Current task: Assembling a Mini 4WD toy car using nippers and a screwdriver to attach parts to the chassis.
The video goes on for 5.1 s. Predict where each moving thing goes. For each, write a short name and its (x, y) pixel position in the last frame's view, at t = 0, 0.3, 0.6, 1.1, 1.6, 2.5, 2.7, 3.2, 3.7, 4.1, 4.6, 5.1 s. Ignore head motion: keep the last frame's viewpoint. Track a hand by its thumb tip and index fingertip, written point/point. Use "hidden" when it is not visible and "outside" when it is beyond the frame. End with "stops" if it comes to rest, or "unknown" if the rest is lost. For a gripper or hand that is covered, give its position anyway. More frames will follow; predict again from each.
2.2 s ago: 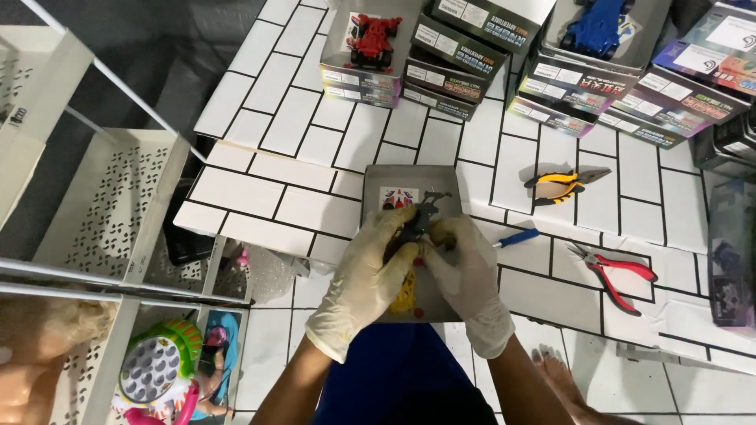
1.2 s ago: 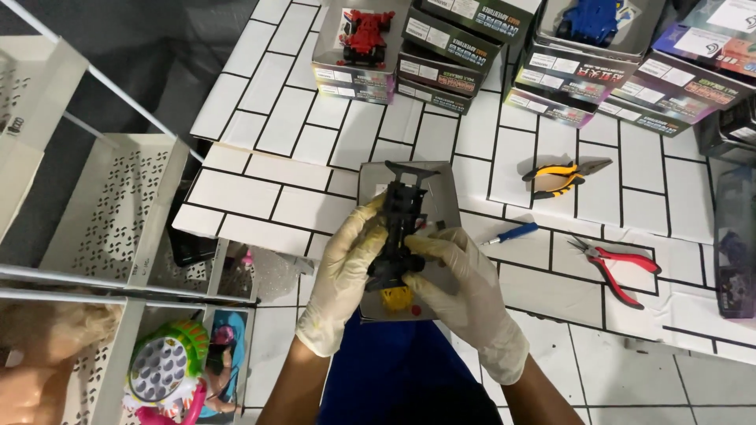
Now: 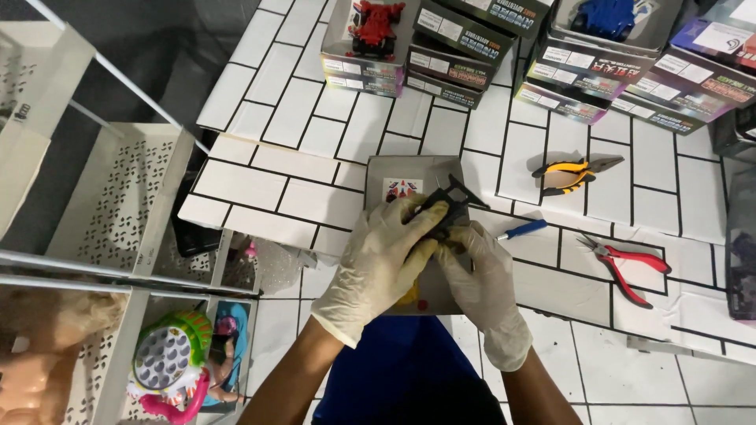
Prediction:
black toy car chassis: (439, 215) (413, 213) (394, 216) (412, 219) (428, 208) (416, 208) (414, 208) (412, 206) (405, 199) (390, 204) (408, 204) (417, 208)
small black toy wheel: hidden hidden hidden hidden hidden (378, 244) (376, 242) (376, 239) (374, 211) (355, 210) (378, 215) (395, 223)
left hand: (433, 240)/(444, 212) (419, 229)/(421, 200) (381, 214)/(380, 189) (406, 224)/(407, 208) (401, 239)/(409, 209) (401, 232)/(402, 209) (394, 231)/(397, 208) (404, 226)/(405, 206) (381, 211)/(391, 198) (348, 229)/(362, 218) (383, 216)/(392, 202) (396, 232)/(401, 211)
right hand: (433, 246)/(441, 241) (431, 246)/(432, 232) (403, 266)/(412, 232) (399, 270)/(401, 247) (396, 250)/(410, 232) (397, 250)/(404, 228) (394, 249)/(404, 227) (393, 251)/(400, 222) (393, 237)/(403, 226) (416, 241)/(424, 221) (398, 237)/(394, 220) (412, 232)/(414, 225)

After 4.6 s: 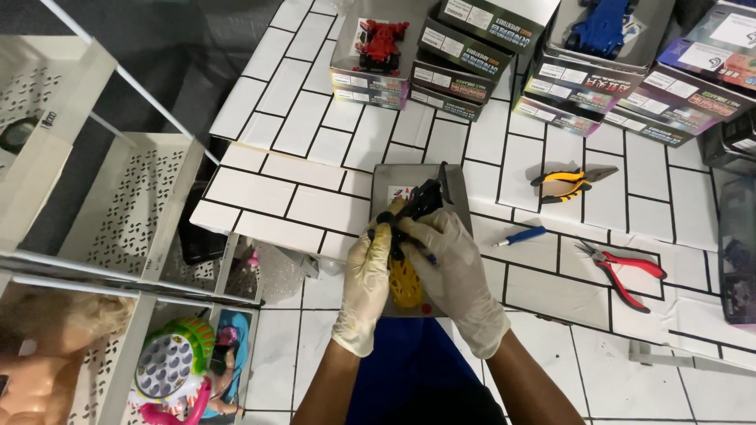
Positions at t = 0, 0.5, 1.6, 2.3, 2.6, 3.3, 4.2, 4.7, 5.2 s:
black toy car chassis: (413, 209) (422, 213) (420, 214) (409, 219) (409, 244) (399, 273) (418, 253) stops
small black toy wheel: (385, 220) (401, 227) (400, 227) (382, 224) hidden hidden hidden hidden (326, 299)
left hand: (390, 219)/(398, 208) (403, 234)/(408, 216) (401, 237)/(407, 220) (378, 238)/(383, 224) (402, 247)/(401, 226) (384, 244)/(384, 237) (350, 241)/(366, 235) (399, 254)/(401, 233) (348, 298)/(343, 277)
right hand: (404, 241)/(401, 225) (417, 237)/(419, 230) (408, 249)/(411, 237) (418, 239)/(412, 224) (408, 245)/(401, 216) (426, 219)/(418, 224) (422, 228)/(438, 197) (407, 259)/(410, 254) (455, 208)/(444, 201)

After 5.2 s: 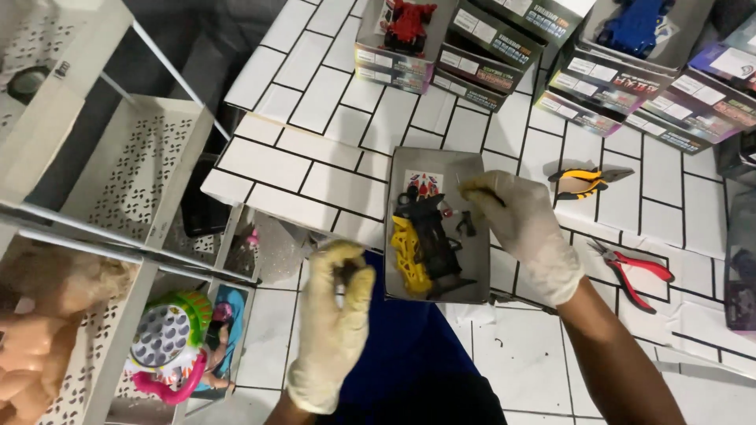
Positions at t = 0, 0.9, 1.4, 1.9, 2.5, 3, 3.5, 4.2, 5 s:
small black toy wheel: (345, 273) (429, 233) (444, 228) (468, 218) (466, 210) (455, 219) (443, 229) (463, 225) (476, 218)
left hand: (370, 273)/(361, 253) (425, 237)/(420, 233) (443, 235)/(439, 232) (471, 222)/(465, 218) (467, 211)/(465, 202) (483, 231)/(476, 220) (442, 230)/(434, 220) (461, 234)/(454, 225) (477, 226)/(474, 221)
right hand: (475, 195)/(464, 187) (429, 238)/(431, 225) (452, 238)/(450, 222) (475, 222)/(478, 215) (478, 216)/(476, 205) (487, 235)/(483, 176) (438, 237)/(442, 214) (460, 232)/(467, 219) (484, 226)/(483, 212)

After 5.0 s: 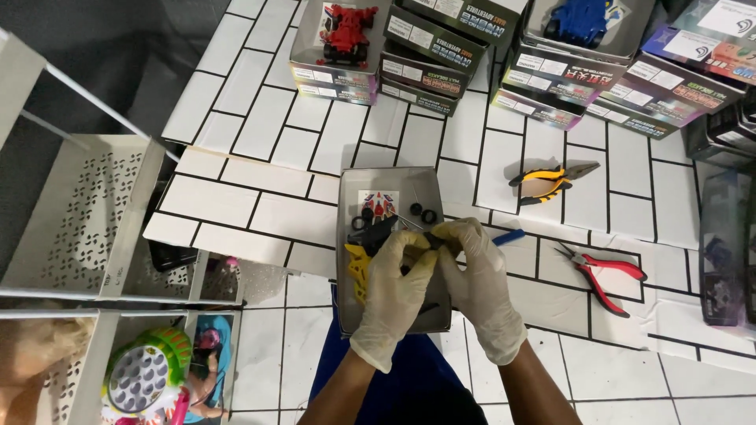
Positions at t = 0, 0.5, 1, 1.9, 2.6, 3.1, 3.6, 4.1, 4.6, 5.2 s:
black toy car chassis: (390, 257) (390, 270) (392, 266) (387, 270) (361, 267) (372, 260) (384, 248) (383, 255) stops
yellow toy car body shell: (359, 274) (359, 274) (359, 274) (359, 274) (359, 274) (359, 274) (359, 274) (348, 321) (318, 348) (377, 261)
left hand: (434, 250)/(429, 245) (369, 242)/(366, 225) (367, 246)/(361, 236) (376, 256)/(370, 248) (343, 227)/(339, 214) (358, 239)/(347, 216) (364, 269)/(358, 225) (355, 265)/(365, 244) (339, 263)/(337, 252) (391, 210)/(396, 192)
right hand: (442, 247)/(438, 235) (444, 240)/(430, 218) (405, 267)/(407, 255) (404, 252)/(408, 250) (413, 261)/(409, 246) (396, 301)/(403, 269) (411, 279)/(407, 253) (418, 267)/(416, 249) (417, 266)/(417, 260) (444, 261)/(439, 257)

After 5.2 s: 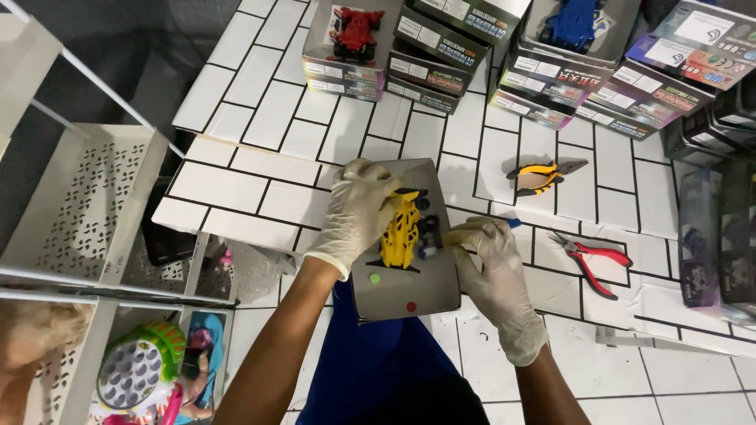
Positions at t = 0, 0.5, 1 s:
black toy car chassis: (402, 238) (418, 239) (405, 248)
yellow toy car body shell: (400, 230) (421, 233) (409, 244)
left hand: (397, 201)/(402, 184) (424, 230)/(411, 185) (405, 234)/(399, 200)
right hand: (451, 247)/(446, 242) (472, 237)/(470, 236) (502, 238)/(500, 223)

